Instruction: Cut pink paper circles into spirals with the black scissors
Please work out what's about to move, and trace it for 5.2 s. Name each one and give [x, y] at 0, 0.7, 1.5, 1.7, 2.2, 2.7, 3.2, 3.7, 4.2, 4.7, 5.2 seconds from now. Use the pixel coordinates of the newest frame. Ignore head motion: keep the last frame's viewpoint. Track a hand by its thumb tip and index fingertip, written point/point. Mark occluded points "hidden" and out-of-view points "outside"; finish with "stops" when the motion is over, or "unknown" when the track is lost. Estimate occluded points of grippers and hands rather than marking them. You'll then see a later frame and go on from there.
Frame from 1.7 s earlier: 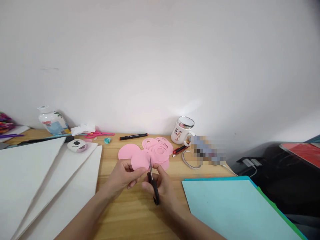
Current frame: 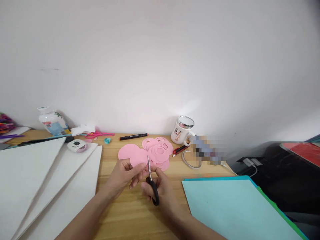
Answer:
left hand: [146, 165]/[142, 175] [147, 168]/[139, 178] [144, 164]/[137, 174] [145, 164]/[139, 179] [147, 171]/[138, 183] [145, 166]/[137, 179] [144, 163]/[138, 178] [147, 168]/[143, 186] [145, 166]/[141, 180] [143, 162]/[139, 177] [145, 168]/[138, 182]
right hand: [140, 184]/[147, 175] [140, 188]/[147, 173] [142, 182]/[149, 173] [141, 183]/[148, 174] [139, 189]/[147, 172] [141, 184]/[148, 174] [141, 184]/[147, 172] [140, 193]/[147, 171] [141, 186]/[147, 171] stops

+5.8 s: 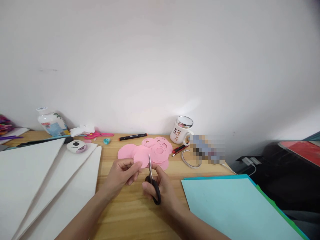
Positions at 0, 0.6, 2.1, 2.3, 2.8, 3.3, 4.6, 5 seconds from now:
right hand: [142, 184]/[146, 170] [139, 190]/[145, 172] [139, 190]/[146, 171] [140, 190]/[147, 170] [142, 185]/[146, 170] [140, 187]/[145, 172] [141, 184]/[146, 170] [140, 188]/[147, 170]

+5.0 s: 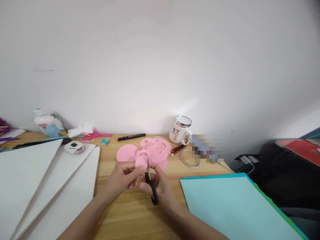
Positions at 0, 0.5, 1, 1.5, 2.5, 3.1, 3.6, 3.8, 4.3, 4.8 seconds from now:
black scissors: [150, 182] [150, 181] [150, 182] [149, 184] [149, 182] [147, 184] [149, 184] [148, 183] [151, 179] [169, 161]
pink paper circle / spiral: [142, 161] [142, 159] [141, 157] [141, 160] [141, 158] [141, 159] [142, 160] [143, 158] [145, 159] [152, 163]
left hand: [144, 167]/[135, 183] [142, 165]/[134, 180] [137, 160]/[134, 173] [142, 164]/[137, 179] [139, 162]/[132, 177] [142, 164]/[138, 178] [142, 165]/[140, 178] [139, 162]/[134, 177] [141, 164]/[135, 177] [145, 172]/[144, 176]
right hand: [138, 189]/[145, 170] [140, 183]/[146, 170] [140, 185]/[145, 171] [137, 191]/[143, 173] [139, 188]/[143, 178] [136, 194]/[141, 178] [137, 195]/[143, 180] [137, 193]/[142, 179] [140, 179]/[146, 170] [162, 155]/[164, 156]

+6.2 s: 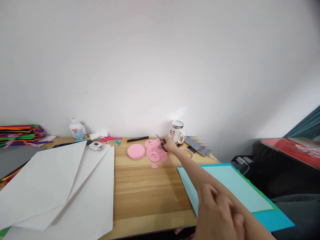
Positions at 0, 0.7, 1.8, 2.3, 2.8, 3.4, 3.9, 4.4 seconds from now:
black scissors: [162, 142] [166, 135] [172, 128] [166, 137] [166, 143] [161, 148] [170, 144] [165, 148]
pink paper circle / spiral: [155, 152] [158, 146] [160, 143] [157, 149] [156, 151] [152, 150] [156, 135] [159, 126]
left hand: [236, 222]/[236, 209] [239, 213]/[234, 199] [156, 154]/[156, 145] [153, 152]/[153, 148] [153, 154]/[152, 158] [149, 145]/[148, 152] [154, 113]/[156, 120] [158, 100]/[160, 110]
right hand: [160, 141]/[160, 139] [159, 140]/[160, 136] [163, 129]/[166, 128] [162, 142]/[162, 137] [160, 147]/[162, 144] [163, 152]/[161, 148] [163, 143]/[162, 143] [159, 146]/[159, 150]

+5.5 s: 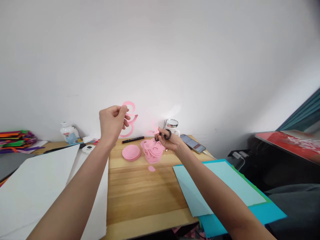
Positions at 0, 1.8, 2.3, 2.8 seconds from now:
black scissors: [162, 135] [169, 134] [169, 136] [169, 144]
pink paper circle / spiral: [131, 122] [145, 138] [152, 136] [151, 151]
left hand: [128, 109]/[131, 113] [139, 122]/[140, 128] [154, 121]/[154, 126] [144, 146]/[145, 144]
right hand: [157, 128]/[160, 130] [161, 134]/[165, 133] [161, 136]/[163, 136] [164, 146]/[166, 145]

